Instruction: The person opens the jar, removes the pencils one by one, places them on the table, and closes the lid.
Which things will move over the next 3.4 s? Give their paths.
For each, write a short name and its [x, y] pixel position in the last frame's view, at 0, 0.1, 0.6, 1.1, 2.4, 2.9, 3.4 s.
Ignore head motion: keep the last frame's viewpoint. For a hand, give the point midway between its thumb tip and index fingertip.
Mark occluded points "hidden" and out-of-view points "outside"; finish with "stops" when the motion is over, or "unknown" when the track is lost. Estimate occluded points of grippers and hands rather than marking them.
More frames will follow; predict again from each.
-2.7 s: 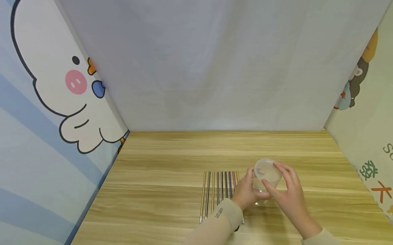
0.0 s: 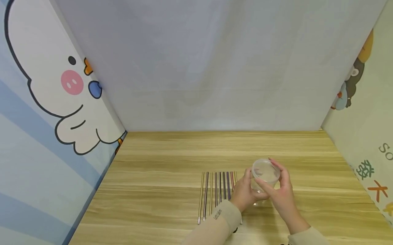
right hand: [257, 166] [256, 166] [256, 166] [264, 171] [258, 166] stops

